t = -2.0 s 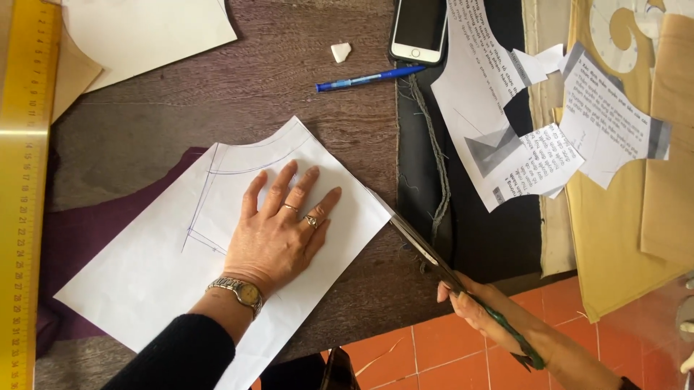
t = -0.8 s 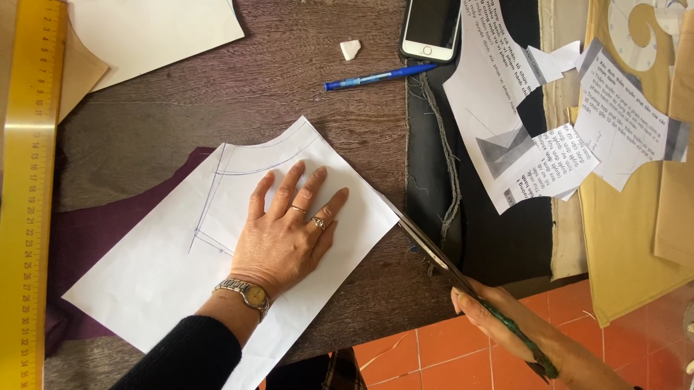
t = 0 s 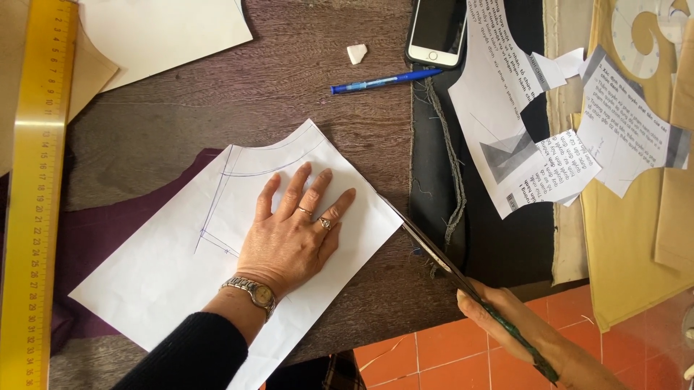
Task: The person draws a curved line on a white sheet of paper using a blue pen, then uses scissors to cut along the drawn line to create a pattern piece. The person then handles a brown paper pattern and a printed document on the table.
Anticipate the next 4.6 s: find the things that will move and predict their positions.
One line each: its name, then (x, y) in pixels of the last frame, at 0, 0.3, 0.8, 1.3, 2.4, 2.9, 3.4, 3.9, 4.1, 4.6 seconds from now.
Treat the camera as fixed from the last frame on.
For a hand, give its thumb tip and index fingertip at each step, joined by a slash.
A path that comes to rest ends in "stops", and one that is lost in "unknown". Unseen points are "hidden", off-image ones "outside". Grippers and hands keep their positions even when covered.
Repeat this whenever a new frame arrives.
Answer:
green-handled scissors: (464, 284) (459, 278) (452, 269) (451, 263) (446, 252) (442, 252) (433, 246) (434, 244) (432, 242) (424, 235)
left hand: (339, 230)/(353, 191) (339, 232)/(353, 191) (338, 228)/(349, 189) (338, 230)/(347, 188) (339, 223)/(336, 177) (340, 225)/(334, 176) (338, 226)/(329, 175) stops
right hand: (458, 295)/(452, 304) (456, 288)/(453, 307) (444, 278)/(449, 298) (445, 276)/(455, 297) (444, 267)/(430, 253) (439, 263)/(434, 285) (423, 255)/(434, 282) (430, 255)/(435, 283) (426, 250)/(432, 278) (418, 243)/(428, 271)

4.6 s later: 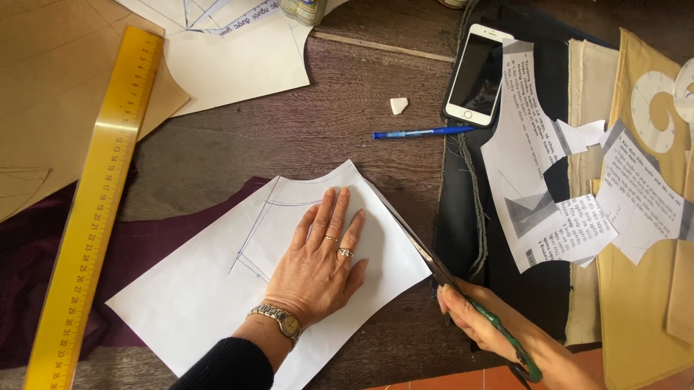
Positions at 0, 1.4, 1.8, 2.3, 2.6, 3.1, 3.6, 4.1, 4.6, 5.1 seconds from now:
green-handled scissors: (446, 278) (446, 270) (442, 264) (440, 261) (439, 258) (434, 254) (460, 262) (482, 310) (465, 273) (426, 235)
white pattern sheet with pen lines and printed back: (274, 281) (274, 279) (273, 278) (272, 277) (272, 278) (272, 278) (267, 291) (285, 302) (285, 302) (271, 297)
left hand: (366, 261)/(363, 210) (366, 261)/(362, 209) (366, 262)/(360, 210) (365, 261)/(360, 210) (366, 262)/(360, 210) (365, 261)/(360, 209) (365, 261)/(358, 212) (411, 176)/(418, 154) (149, 324)/(146, 310) outside/(158, 375)
right hand: (440, 286)/(446, 315) (443, 283)/(451, 310) (436, 271)/(445, 301) (435, 271)/(436, 283) (432, 262)/(446, 293) (424, 262)/(432, 284) (451, 269)/(454, 297) (471, 320)/(464, 330) (446, 298)/(447, 303) (411, 257)/(397, 221)

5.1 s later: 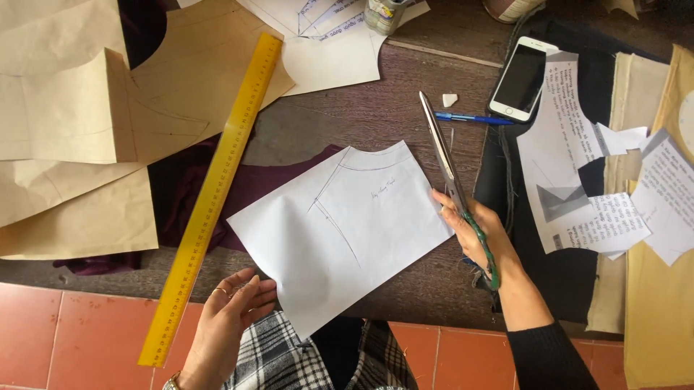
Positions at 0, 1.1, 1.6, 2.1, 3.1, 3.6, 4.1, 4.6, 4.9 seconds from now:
green-handled scissors: (461, 200) (504, 208) (501, 206) stops
white pattern sheet with pen lines and printed back: (338, 230) (319, 171) (353, 185) (332, 168) (301, 197) stops
left hand: (253, 279)/(256, 273) (268, 155)/(261, 146) (307, 155)/(297, 150) (277, 140)/(270, 136) (235, 186)/(238, 174) (236, 187)/(237, 179) (236, 187)/(237, 177) (231, 185)/(232, 171) (235, 189)/(237, 173)
right hand: (447, 213)/(439, 192) (488, 207)/(468, 217) (489, 202)/(477, 213) (488, 202)/(476, 212) (486, 206)/(470, 217) stops

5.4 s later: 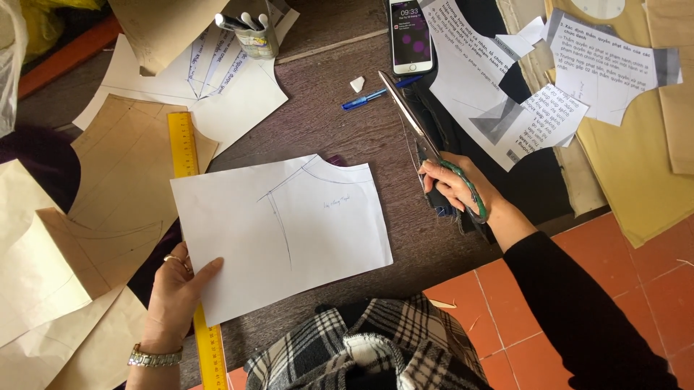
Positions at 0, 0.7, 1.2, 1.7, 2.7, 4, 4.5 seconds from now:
white pattern sheet with pen lines and printed back: (283, 233) (297, 253) (284, 243) (299, 246) (284, 228) stops
left hand: (220, 262)/(216, 248) (199, 275)/(202, 269) (196, 257)/(212, 245) (220, 262)/(218, 253) (202, 231)/(194, 222) (202, 228)/(193, 216) (201, 227)/(195, 215)

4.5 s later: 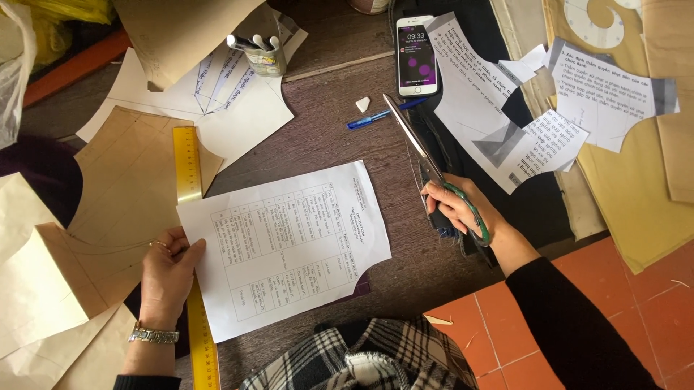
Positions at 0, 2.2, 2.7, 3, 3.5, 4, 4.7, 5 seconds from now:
green-handled scissors: (438, 177) (582, 165) (590, 142) (595, 149) stops
white pattern sheet with pen lines and printed back: (284, 247) (278, 226) (310, 240) (306, 239) (323, 225) stops
long yellow ruler: (195, 271) (195, 271) (195, 271) (195, 271) (147, 319) (129, 317) (202, 297) (208, 281)
left hand: (201, 244)/(195, 232) (226, 264)/(221, 251) (229, 273)/(227, 257) (226, 271)/(224, 256) (171, 297)/(165, 279) (161, 320)/(163, 297) (230, 298)/(204, 269) (214, 284)/(204, 289)
right hand: (429, 187)/(423, 198) (573, 155)/(584, 158) (566, 157)/(604, 151) (576, 157)/(602, 151) (323, 209)/(320, 196) (238, 204)/(243, 200) (348, 174)/(345, 176) (386, 198)/(379, 196)

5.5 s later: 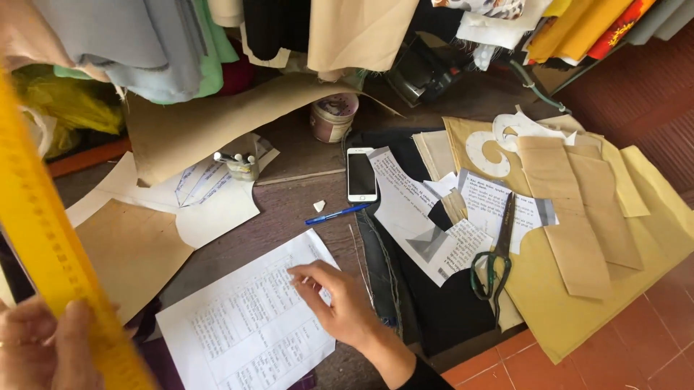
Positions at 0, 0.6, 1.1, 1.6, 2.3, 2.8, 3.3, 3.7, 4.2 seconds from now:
long yellow ruler: (49, 244) (161, 211) (174, 212) (208, 238) (444, 206) (433, 226) stops
brown paper bodice pattern: (125, 255) (125, 255) (125, 255) (125, 255) hidden hidden (153, 282) (184, 304) (91, 321)
long printed paper pattern piece with grey triangle: (407, 214) (409, 206) (414, 192) (417, 205) stops
left hand: (77, 297)/(65, 308) (204, 259)/(187, 262) (214, 259)/(196, 265) (221, 250)/(197, 253) unknown
right hand: (302, 281)/(293, 270) (360, 210)/(356, 197) (375, 200)/(378, 183) (319, 258)/(299, 221) (441, 249)/(459, 233) (356, 265)/(357, 258) (320, 244)/(313, 240) (348, 273)/(348, 264) (344, 313)/(332, 285)

